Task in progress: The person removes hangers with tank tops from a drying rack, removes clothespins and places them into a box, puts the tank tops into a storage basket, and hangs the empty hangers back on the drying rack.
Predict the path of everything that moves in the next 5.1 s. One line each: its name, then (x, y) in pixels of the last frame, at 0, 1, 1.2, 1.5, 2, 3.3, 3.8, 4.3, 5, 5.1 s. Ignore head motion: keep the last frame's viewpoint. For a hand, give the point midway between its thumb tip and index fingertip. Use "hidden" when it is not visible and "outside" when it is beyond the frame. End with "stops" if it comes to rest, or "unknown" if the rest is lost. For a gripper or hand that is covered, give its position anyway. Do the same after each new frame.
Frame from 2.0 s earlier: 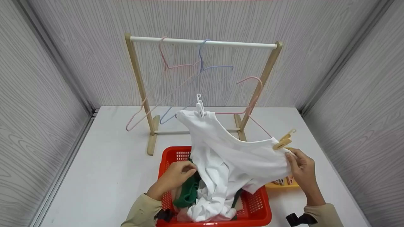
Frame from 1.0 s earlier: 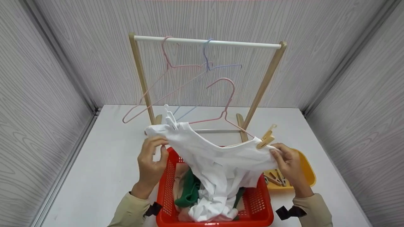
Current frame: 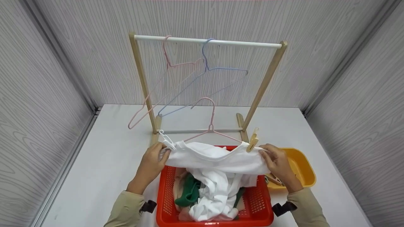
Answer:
pink wire hanger: (211, 131) (213, 134) (214, 135) stops
orange clothespin: (253, 142) (253, 142) (254, 142) (255, 143) (256, 144) (257, 148) (260, 145) (266, 148) (278, 152) (279, 152)
white clothespin: (167, 141) (169, 146) stops
right hand: (256, 148) (255, 143) (255, 141) (255, 138) (253, 140) (252, 148) (256, 146) (264, 146) (276, 149) (277, 150)

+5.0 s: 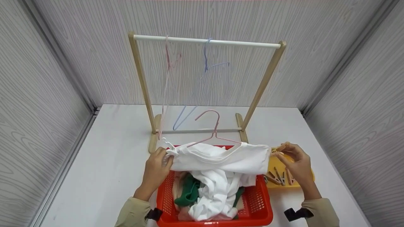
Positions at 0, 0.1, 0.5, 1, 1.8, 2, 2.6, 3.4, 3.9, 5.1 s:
orange clothespin: (277, 151) (278, 152) (279, 153) (278, 157) (274, 160) (273, 160) hidden hidden hidden hidden
right hand: (275, 149) (276, 149) (277, 151) (272, 154) (267, 154) (266, 155) (259, 156) (259, 158) (261, 158) (272, 151)

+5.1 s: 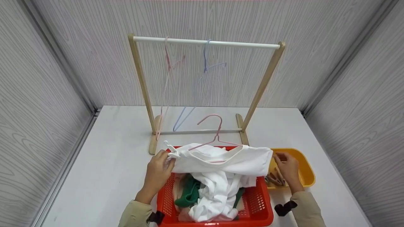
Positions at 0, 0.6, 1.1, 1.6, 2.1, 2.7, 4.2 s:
white tank top: (216, 177) (216, 177) (216, 177) (216, 177) (216, 177) (213, 178) (221, 166)
right hand: (272, 152) (271, 139) (258, 137) (239, 142) (222, 147) (203, 150) (171, 150)

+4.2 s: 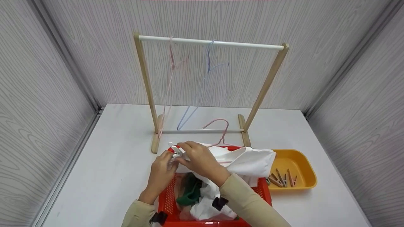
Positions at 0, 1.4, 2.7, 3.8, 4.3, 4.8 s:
white tank top: (222, 165) (225, 168) (225, 168) (231, 169) (215, 182) (217, 177)
white clothespin: (177, 152) (175, 154) (177, 158) (193, 162) (208, 161) (219, 158)
right hand: (174, 149) (171, 152) (172, 156) (189, 162) (202, 159) (214, 157)

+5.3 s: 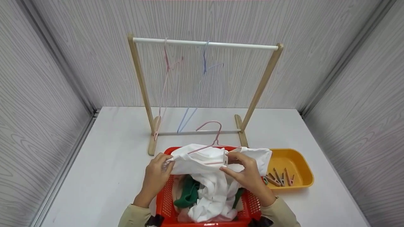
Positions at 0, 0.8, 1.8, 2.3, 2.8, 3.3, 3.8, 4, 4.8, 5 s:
white clothespin: (226, 158) (250, 154) (275, 153) (281, 153) (282, 155) (278, 158) (273, 158) (273, 159) (271, 164) hidden
right hand: (220, 159) (245, 155) (270, 153) (275, 154) (276, 155) (272, 157) (270, 157) (269, 158) (267, 161) (267, 161)

